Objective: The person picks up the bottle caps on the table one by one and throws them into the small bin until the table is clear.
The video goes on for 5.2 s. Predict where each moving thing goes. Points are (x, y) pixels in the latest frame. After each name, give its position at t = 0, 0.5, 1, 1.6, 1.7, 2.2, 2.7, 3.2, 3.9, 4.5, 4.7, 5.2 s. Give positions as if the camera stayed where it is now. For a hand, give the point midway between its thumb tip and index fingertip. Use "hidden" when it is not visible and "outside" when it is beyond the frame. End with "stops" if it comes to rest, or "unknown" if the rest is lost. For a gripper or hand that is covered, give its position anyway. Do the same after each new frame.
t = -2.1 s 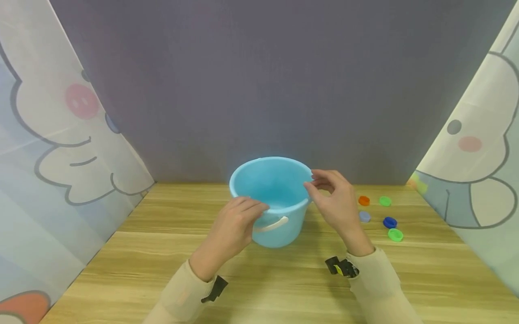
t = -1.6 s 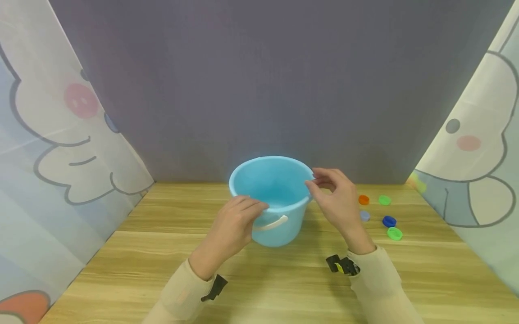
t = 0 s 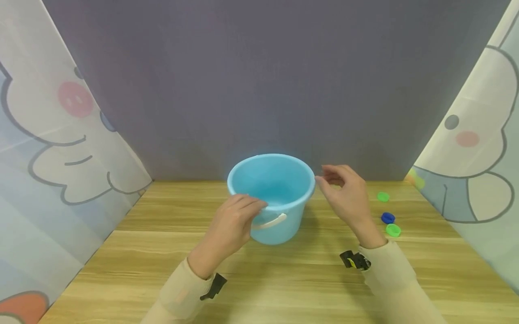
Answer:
right hand: (322, 175) (327, 180) (338, 187) (347, 191) (349, 192) (354, 192) (359, 196) (362, 202) (365, 213) (367, 218) (367, 218) (363, 216)

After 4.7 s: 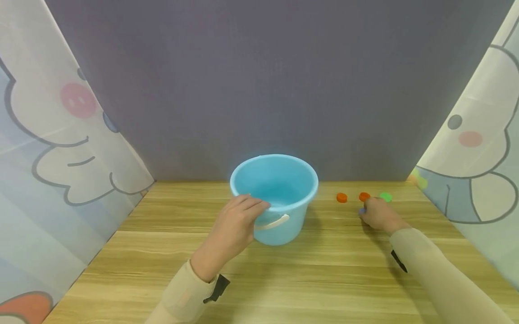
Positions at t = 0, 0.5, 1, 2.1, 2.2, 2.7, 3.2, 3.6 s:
pale lavender bottle cap: (362, 212) (361, 209) (357, 206) (348, 201) (346, 200) (341, 198) (338, 195) (336, 193)
right hand: (369, 218) (366, 216) (359, 209) (351, 202) (350, 202) (344, 198) (342, 195) (340, 193)

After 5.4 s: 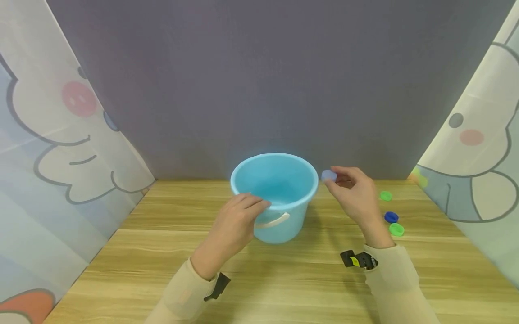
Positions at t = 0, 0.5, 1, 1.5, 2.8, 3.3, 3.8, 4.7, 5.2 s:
pale lavender bottle cap: (329, 176) (322, 175) (314, 177) (310, 178) hidden hidden hidden hidden hidden
right hand: (332, 176) (324, 175) (315, 177) (311, 178) (312, 178) (316, 178) (316, 178) (330, 178) (343, 182)

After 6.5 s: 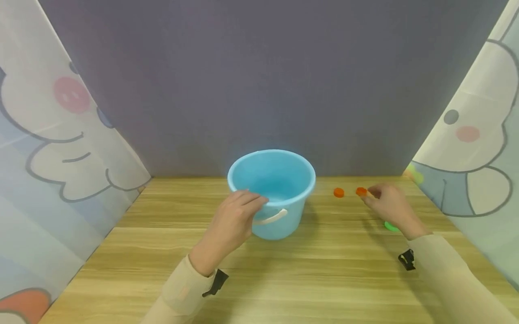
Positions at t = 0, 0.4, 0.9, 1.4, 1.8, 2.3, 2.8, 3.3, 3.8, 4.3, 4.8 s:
dark blue bottle cap: hidden hidden (385, 215) (385, 215) (387, 211) (386, 210) (378, 202) (367, 199) (359, 194) (351, 193) (342, 190)
right hand: (371, 196) (381, 203) (392, 208) (395, 210) (393, 220) (393, 218) (381, 208) (369, 202) (361, 196) (353, 194) (346, 191)

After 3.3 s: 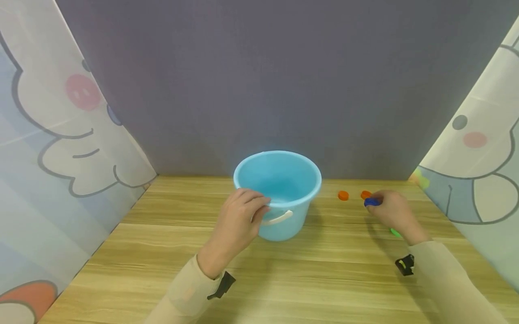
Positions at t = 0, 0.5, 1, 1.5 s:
dark blue bottle cap: (371, 202) (364, 197) (356, 196) (347, 193)
right hand: (374, 206) (366, 199) (358, 197) (351, 194)

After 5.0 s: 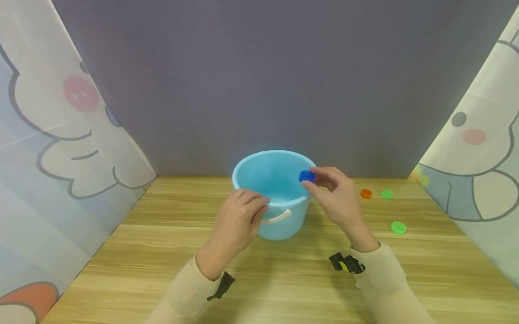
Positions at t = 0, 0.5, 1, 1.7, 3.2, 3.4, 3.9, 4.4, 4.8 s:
dark blue bottle cap: (308, 177) (294, 189) (281, 200) stops
right hand: (308, 178) (310, 179) (313, 177) (325, 175) (366, 199) (370, 202) (391, 210) (402, 220) (405, 230)

